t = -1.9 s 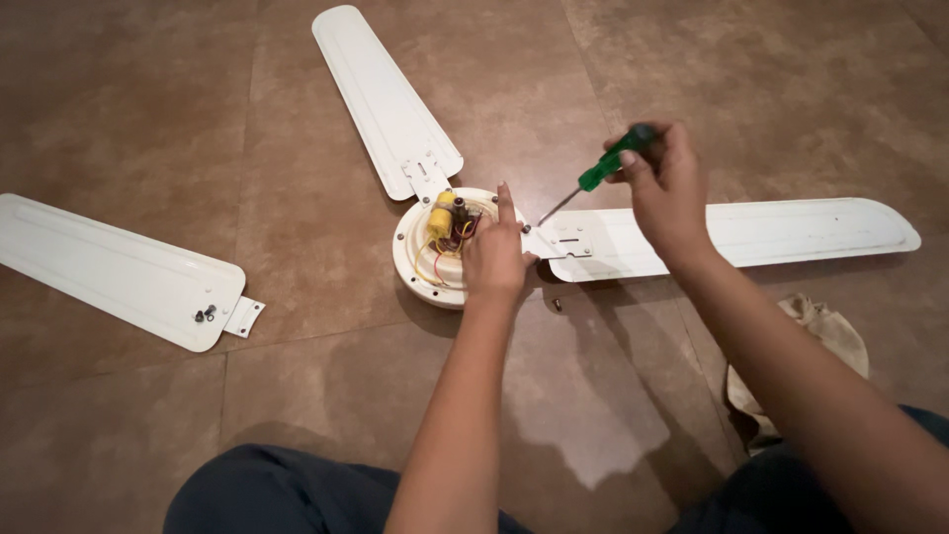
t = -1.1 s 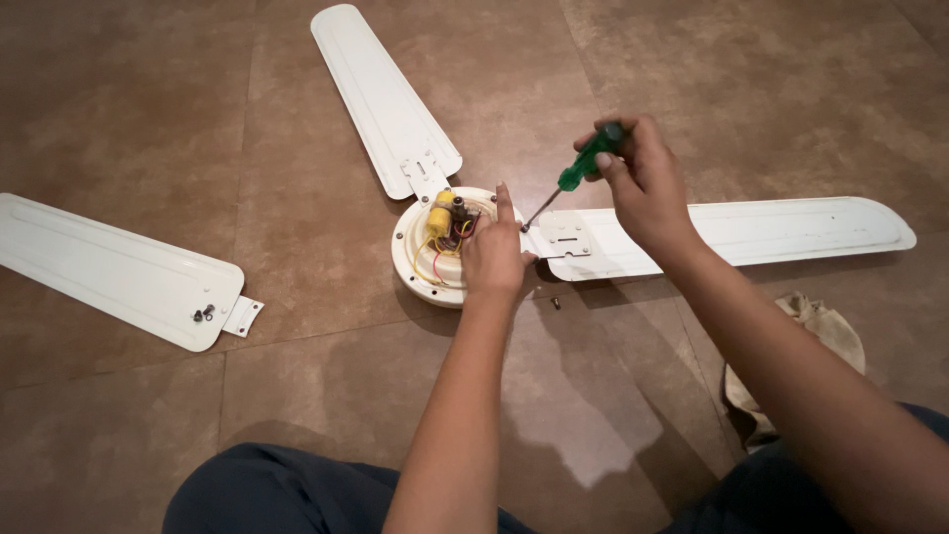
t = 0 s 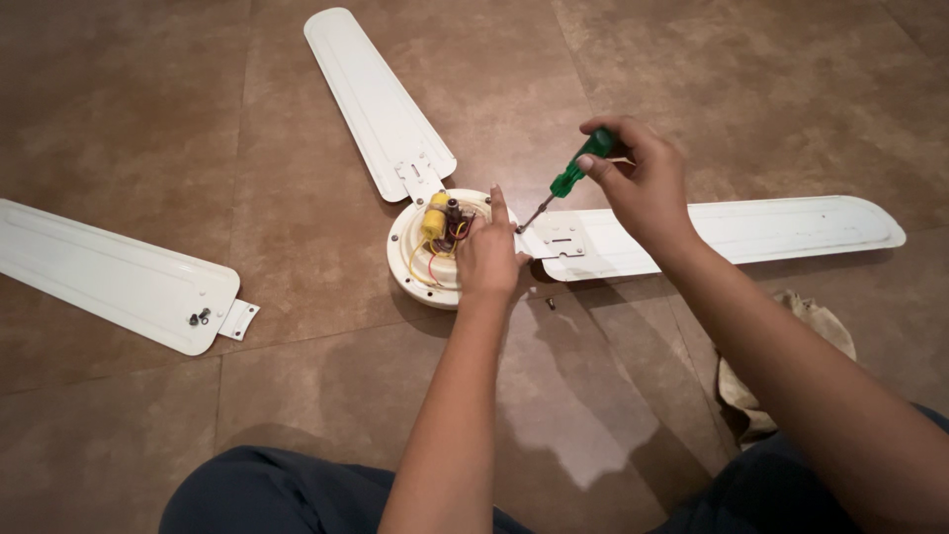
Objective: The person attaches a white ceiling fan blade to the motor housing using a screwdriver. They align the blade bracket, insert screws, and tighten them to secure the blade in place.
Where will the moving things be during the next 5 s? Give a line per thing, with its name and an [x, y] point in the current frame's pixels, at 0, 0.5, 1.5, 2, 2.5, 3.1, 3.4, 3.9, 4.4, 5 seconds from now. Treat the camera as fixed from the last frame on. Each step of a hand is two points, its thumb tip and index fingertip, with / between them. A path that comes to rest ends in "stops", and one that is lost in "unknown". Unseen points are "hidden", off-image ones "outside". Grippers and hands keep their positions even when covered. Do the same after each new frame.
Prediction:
green-handled screwdriver: [566, 179] [565, 179] [568, 178] [561, 173] [549, 173] [534, 174] [530, 170] [534, 165] stops
right hand: [582, 161]/[584, 132] [583, 155]/[585, 128] [587, 157]/[589, 129] [577, 148]/[581, 114] [567, 132]/[567, 103] [561, 139]/[527, 126] [531, 140]/[537, 123] [552, 124]/[528, 109] [532, 122]/[549, 111] [559, 120]/[552, 98]

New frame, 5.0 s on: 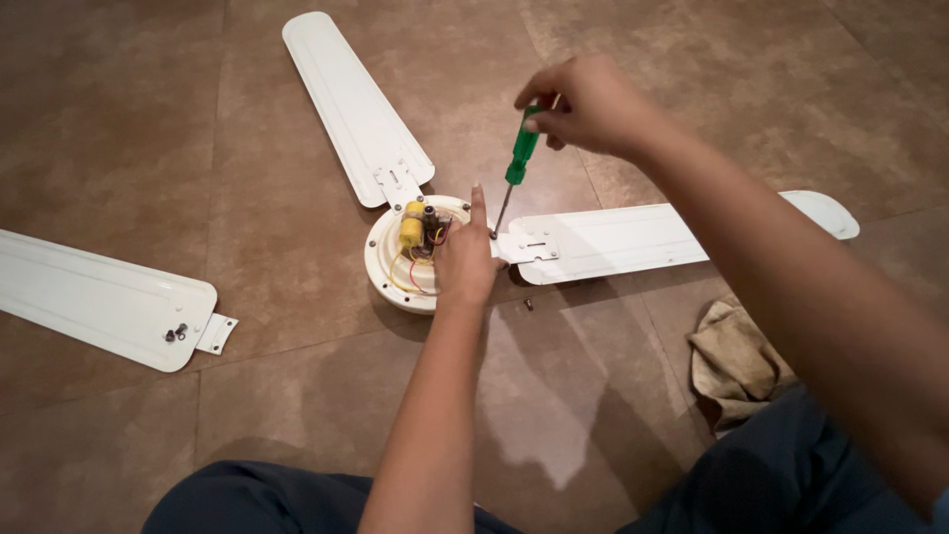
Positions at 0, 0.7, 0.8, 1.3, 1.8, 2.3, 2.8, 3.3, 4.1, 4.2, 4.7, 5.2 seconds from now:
right hand: [534, 126]/[526, 105] [525, 131]/[499, 114] [527, 127]/[506, 110] [531, 127]/[516, 112] [536, 126]/[520, 112] [536, 127]/[520, 114] [536, 127]/[520, 114] [536, 126]/[520, 113] [533, 133]/[508, 120] [528, 130]/[513, 115] [494, 133]/[525, 123] [511, 134]/[503, 118]

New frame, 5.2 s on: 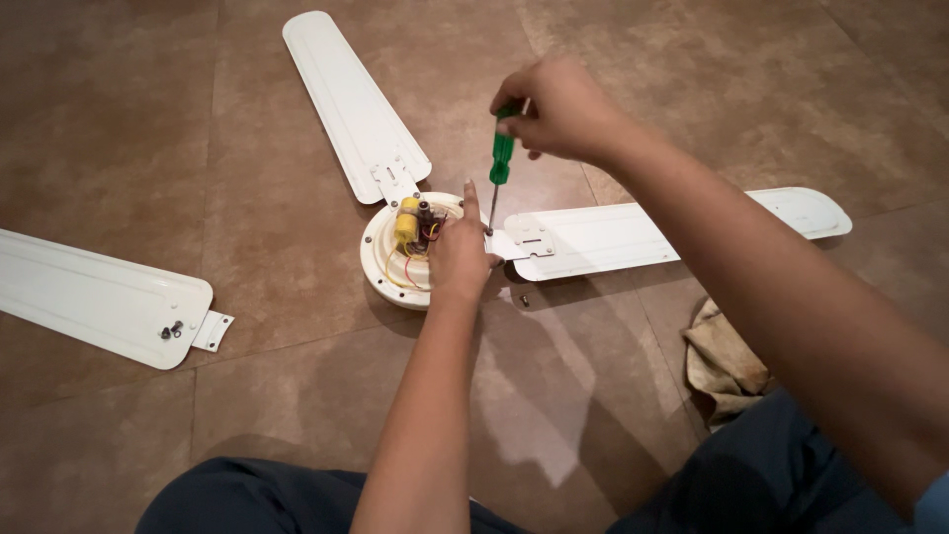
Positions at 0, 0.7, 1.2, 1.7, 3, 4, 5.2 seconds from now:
right hand: [508, 129]/[501, 113] [511, 141]/[529, 128] [521, 133]/[494, 115] [494, 139]/[531, 113] [498, 138]/[504, 129] [501, 131]/[516, 115] [494, 125]/[496, 114]

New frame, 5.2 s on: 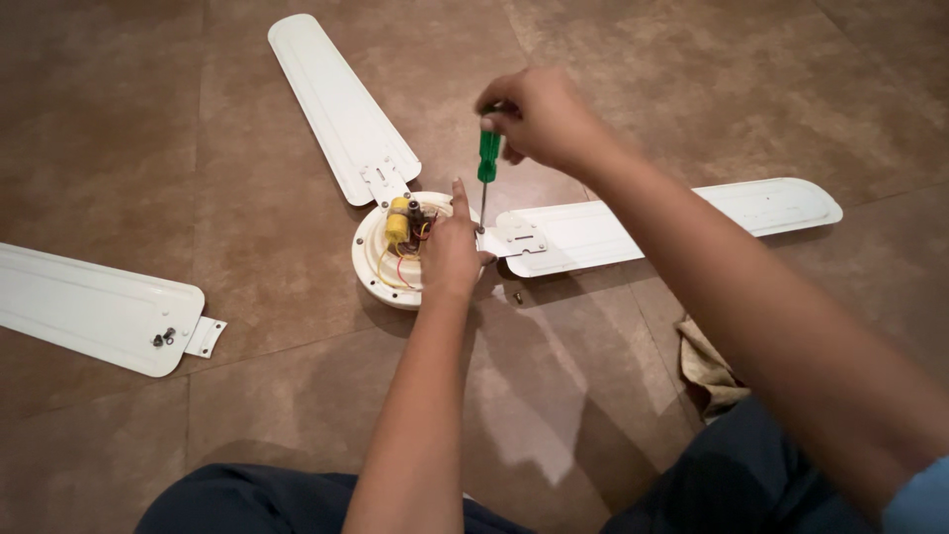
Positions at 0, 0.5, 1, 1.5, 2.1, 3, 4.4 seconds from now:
right hand: [482, 122]/[483, 111] [501, 126]/[476, 113] [490, 125]/[495, 112] [499, 126]/[526, 129] [475, 137]/[482, 114] [493, 130]/[500, 116] [477, 136]/[471, 127]

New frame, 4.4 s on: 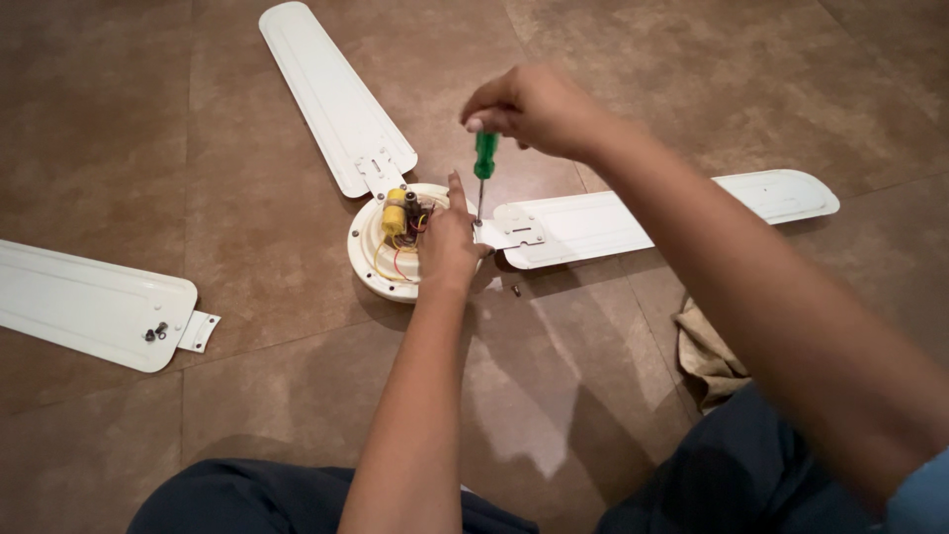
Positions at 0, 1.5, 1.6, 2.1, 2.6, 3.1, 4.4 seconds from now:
green-handled screwdriver: [483, 166] [477, 161] [481, 161] [480, 161] [493, 167] [479, 177] [495, 189]
left hand: [487, 252]/[448, 171] [483, 197]/[447, 136] [472, 201]/[414, 129] [443, 278]/[359, 211] [444, 285]/[368, 217] [448, 284]/[370, 217] [453, 291]/[375, 210]
right hand: [474, 128]/[468, 118] [470, 128]/[465, 100] [480, 129]/[471, 103] [480, 129]/[476, 111] [484, 125]/[512, 114] [464, 137]/[494, 136] [505, 177]/[517, 170]

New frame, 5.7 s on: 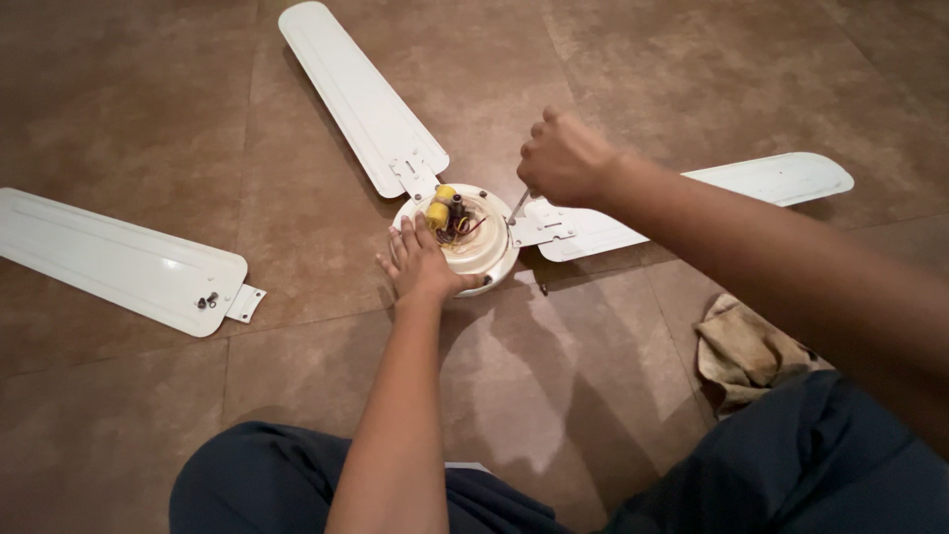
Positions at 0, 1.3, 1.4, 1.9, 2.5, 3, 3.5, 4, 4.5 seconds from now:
right hand: [538, 194]/[556, 183] [542, 180]/[556, 173] [542, 182]/[560, 172] [538, 179]/[555, 177] [553, 188]/[568, 187] [545, 179]/[559, 177] [546, 184]/[557, 181] [537, 173]/[542, 169] [550, 183]/[565, 170]

